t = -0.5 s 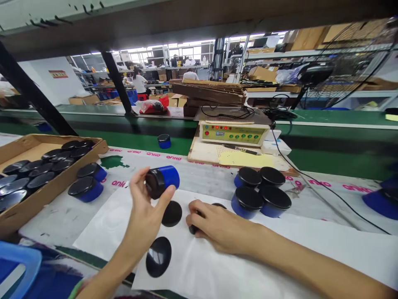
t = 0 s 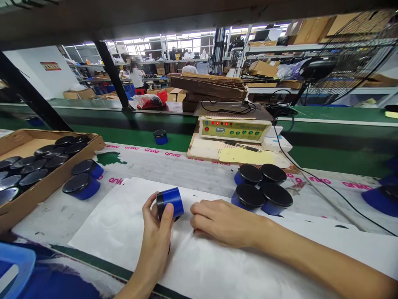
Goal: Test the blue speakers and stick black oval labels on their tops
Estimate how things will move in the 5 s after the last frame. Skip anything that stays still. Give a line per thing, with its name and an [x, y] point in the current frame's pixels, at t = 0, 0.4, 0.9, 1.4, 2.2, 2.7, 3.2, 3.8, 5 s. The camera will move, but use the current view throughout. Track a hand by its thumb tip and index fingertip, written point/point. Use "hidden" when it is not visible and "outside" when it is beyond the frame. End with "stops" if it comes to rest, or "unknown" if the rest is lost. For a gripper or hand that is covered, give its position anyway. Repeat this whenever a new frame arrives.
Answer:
blue speaker with black top: [170, 203] [224, 243] [224, 242] [222, 238] [223, 233] [197, 172] [186, 129] stops
blue speaker with black top: [248, 199] [248, 199] [248, 199] [248, 199] [248, 199] [248, 199] [248, 199] [228, 187] [255, 177]
blue speaker with black top: [275, 199] [275, 199] [275, 199] [275, 199] [275, 199] [275, 199] [275, 199] [292, 203] [316, 216]
black oval label: [205, 233] [214, 233] [225, 234] [221, 228] [222, 222] [196, 168] [195, 123] stops
left hand: [166, 200]/[158, 193] [226, 266]/[211, 209] [238, 277]/[216, 211] [240, 269]/[218, 212] [237, 266]/[220, 211] [199, 185]/[202, 167] [211, 143]/[212, 140] [234, 198]/[236, 177] [261, 189]/[257, 141]

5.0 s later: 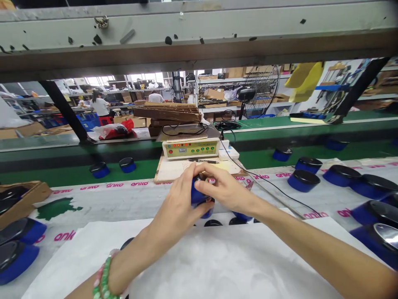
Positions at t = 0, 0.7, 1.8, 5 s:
blue speaker with black top: [199, 193] [137, 193] stops
blue speaker with black top: [243, 213] [246, 209] [159, 195] [211, 292]
black oval label: outside outside outside [239, 279]
nearly empty white backing sheet: [205, 266] [205, 266] [194, 265] [149, 271]
left hand: [209, 201]/[196, 163] [146, 194]/[135, 179] [175, 296]/[163, 252] outside/[203, 248]
right hand: [196, 183]/[190, 179] [245, 211]/[236, 202] [153, 194]/[153, 185] [245, 261]/[250, 282]

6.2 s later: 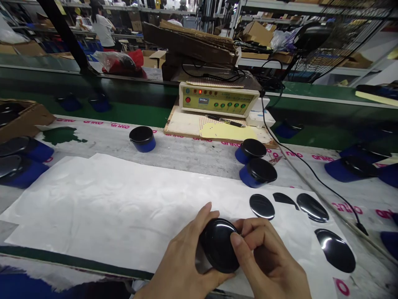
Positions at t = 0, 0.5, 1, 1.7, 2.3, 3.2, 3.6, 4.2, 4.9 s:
blue speaker with black top: [142, 139] [142, 139] [142, 139] [225, 209] [229, 208] [224, 207] [233, 209] [229, 212] [228, 212]
blue speaker with black top: [218, 246] [211, 242] [142, 97] [114, 94] stops
black oval label: [221, 245] [209, 240] [141, 94] [116, 97] stops
black oval label: [262, 207] [261, 207] [256, 210] [257, 211] [299, 235] [248, 211] [274, 230] [265, 213] [235, 213]
left hand: [226, 270]/[209, 204] [205, 231]/[217, 206] [153, 91]/[149, 94] [232, 231]/[248, 194] [237, 235]/[229, 175] [250, 255]/[232, 185] [215, 189]/[216, 197] [233, 242]/[231, 183] [233, 241]/[233, 191]
right hand: [236, 230]/[246, 256] [271, 220]/[268, 222] [275, 218]/[243, 204] [278, 218]/[252, 210] [327, 224]/[330, 237] [266, 199]/[265, 214] [292, 210]/[286, 224] [280, 200]/[277, 214] [250, 200]/[251, 217]

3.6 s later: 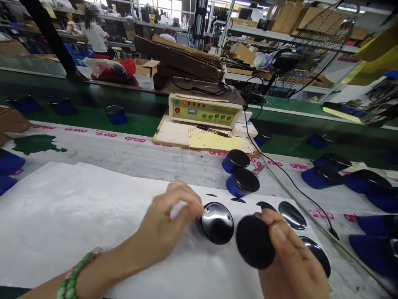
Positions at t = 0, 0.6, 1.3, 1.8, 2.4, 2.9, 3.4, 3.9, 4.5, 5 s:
blue speaker with black top: [215, 223] [214, 225] [213, 224] [213, 224] [215, 226] [153, 115] [139, 106] stops
blue speaker with black top: [243, 183] [243, 183] [243, 183] [243, 183] [243, 183] [243, 183] [243, 183] [252, 194] [252, 192] [238, 182]
blue speaker with black top: [236, 161] [236, 161] [236, 161] [236, 161] [236, 161] [236, 161] [236, 161] [236, 161] [222, 153] [201, 166]
black oval label: [255, 242] [247, 223] [218, 224] [216, 224] [218, 226] [151, 109] hidden hidden hidden hidden
left hand: [198, 203]/[200, 211] [217, 257]/[217, 194] [218, 255]/[218, 202] [218, 256]/[219, 203] [216, 254]/[221, 203] [165, 111]/[162, 105] [238, 168]/[233, 149] [244, 205]/[252, 179] [226, 170]/[211, 128] [204, 172]/[203, 135]
right hand: [269, 222]/[265, 236] [260, 211]/[258, 225] [233, 212]/[234, 229] [230, 211]/[234, 227] [229, 217]/[255, 244] unknown

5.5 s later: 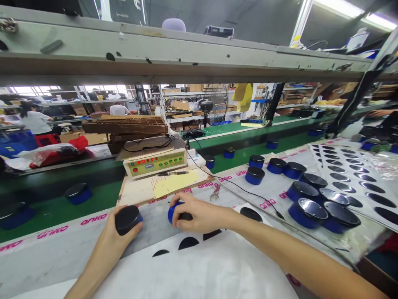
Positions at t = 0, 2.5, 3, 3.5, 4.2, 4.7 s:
blue speaker with black top: [180, 214] [159, 211] [159, 211] [159, 211] [159, 211] [203, 286]
black oval label: hidden hidden [254, 294] hidden hidden [272, 255]
white sheet of black oval labels: [339, 173] [347, 142] [244, 226] outside outside outside
right hand: [181, 224]/[173, 225] [348, 132]/[331, 136] unknown

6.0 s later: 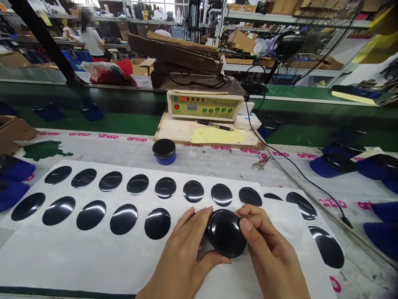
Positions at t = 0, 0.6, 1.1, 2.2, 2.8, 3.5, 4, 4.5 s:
blue speaker with black top: [224, 233] [224, 232] [226, 231] [132, 109] stops
blue speaker with black top: [164, 151] [164, 151] [164, 151] [168, 154] [218, 221] [219, 223] [222, 223] [224, 225]
black oval label: [227, 233] [226, 232] [227, 230] [130, 105] stops
black oval label: [250, 197] [250, 197] [250, 197] [250, 200] [263, 205] [231, 226] [226, 223] [226, 223]
left hand: [224, 256]/[212, 208] [225, 255]/[214, 208] [227, 250]/[212, 200] [180, 163]/[185, 145] [225, 242]/[224, 193] [229, 246]/[221, 191] [229, 246]/[221, 193] [232, 248]/[223, 192]
right hand: [244, 221]/[237, 225] [241, 221]/[244, 240] [239, 221]/[244, 240] [262, 208]/[243, 207] [280, 205]/[264, 214] [245, 215]/[251, 231] [236, 208]/[245, 230] [240, 214]/[242, 222]

